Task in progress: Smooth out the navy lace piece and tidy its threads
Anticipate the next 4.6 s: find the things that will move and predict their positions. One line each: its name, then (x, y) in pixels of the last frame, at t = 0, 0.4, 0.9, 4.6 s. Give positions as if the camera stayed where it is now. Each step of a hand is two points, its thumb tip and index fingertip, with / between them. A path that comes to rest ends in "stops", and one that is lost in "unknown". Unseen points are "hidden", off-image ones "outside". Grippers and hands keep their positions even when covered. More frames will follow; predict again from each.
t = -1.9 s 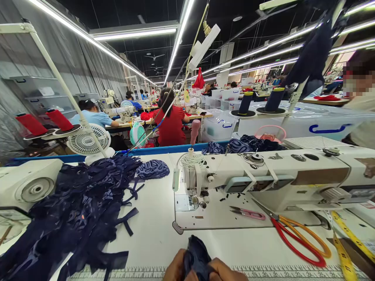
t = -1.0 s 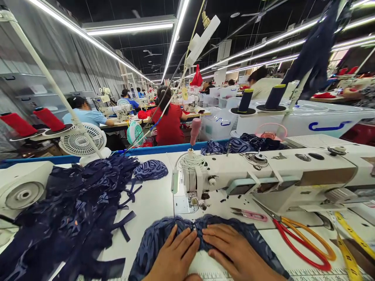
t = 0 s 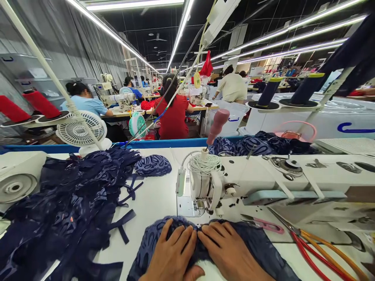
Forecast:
left hand: (205, 270)/(196, 232) (204, 267)/(198, 234) (208, 270)/(201, 239) (203, 244)/(201, 229)
right hand: (210, 239)/(198, 235) (201, 222)/(200, 228) (197, 224)/(201, 229) unknown

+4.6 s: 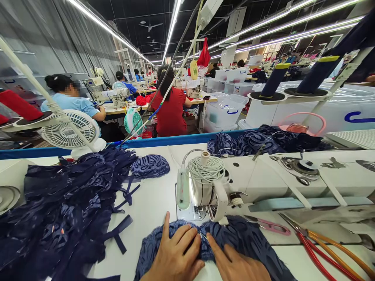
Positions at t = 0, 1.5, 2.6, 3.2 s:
left hand: (205, 256)/(202, 237) (201, 260)/(204, 240) (191, 227)/(195, 219) (196, 232)/(196, 231)

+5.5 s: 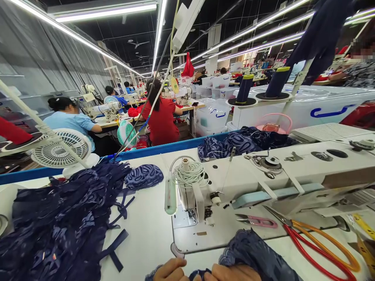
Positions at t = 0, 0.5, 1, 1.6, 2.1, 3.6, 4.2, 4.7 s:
navy lace garment piece: hidden hidden (222, 254) (203, 273) (203, 277) (212, 270) (213, 268) (206, 277)
pink-handled awl: hidden hidden hidden (220, 259) (221, 264) (241, 214) stops
pink thread snips: (258, 222) (258, 222) (258, 222) (258, 222) (258, 222) (258, 222) (250, 219) (218, 260)

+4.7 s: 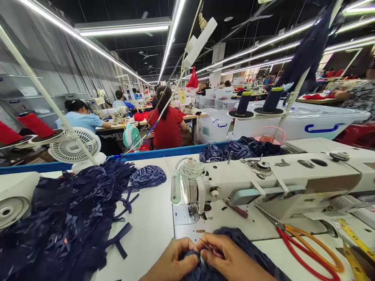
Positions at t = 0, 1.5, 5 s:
navy lace garment piece: (204, 264) (191, 261) (187, 268)
left hand: (202, 257)/(195, 258) (195, 252)/(190, 251) (194, 249)/(190, 253)

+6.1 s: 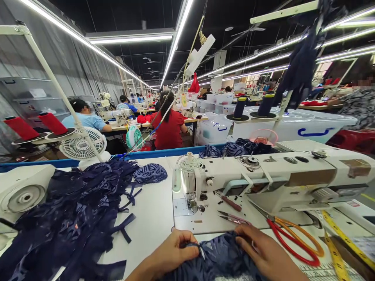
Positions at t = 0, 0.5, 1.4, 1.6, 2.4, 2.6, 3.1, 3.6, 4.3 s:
navy lace garment piece: (212, 258) (200, 270) (201, 273) (202, 273) (205, 272) (201, 271) (194, 243) (193, 239) (195, 235)
left hand: (199, 252)/(197, 250) (198, 257)/(194, 255) (205, 276)/(197, 264) (206, 267)/(197, 260) (207, 271)/(201, 268) (194, 275)/(189, 269) (201, 257)/(197, 242) (192, 252)/(196, 243) (206, 258)/(197, 235)
right hand: (237, 233)/(234, 235) (206, 255)/(203, 253) (209, 270)/(207, 265) (209, 268)/(209, 267) (205, 256)/(211, 262) (205, 249)/(209, 256) (193, 225)/(193, 231) (194, 224)/(196, 225) (206, 220)/(199, 222)

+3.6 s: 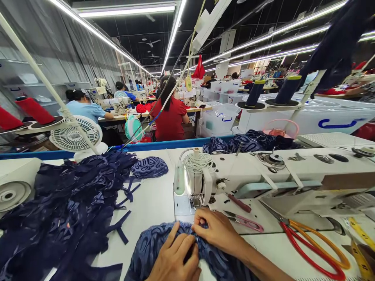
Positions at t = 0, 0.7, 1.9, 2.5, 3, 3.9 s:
navy lace garment piece: (196, 242) (199, 239) (195, 239) (196, 239) (198, 240) (195, 231)
left hand: (195, 257)/(199, 247) (212, 265)/(201, 238) (201, 255)/(195, 233) (204, 259)/(198, 238) (197, 267)/(197, 244) (179, 242)/(194, 228)
right hand: (197, 224)/(199, 225) (211, 221)/(203, 222) (205, 230)/(196, 231) (193, 221)/(198, 220) (197, 220)/(199, 222) (206, 238)/(195, 222)

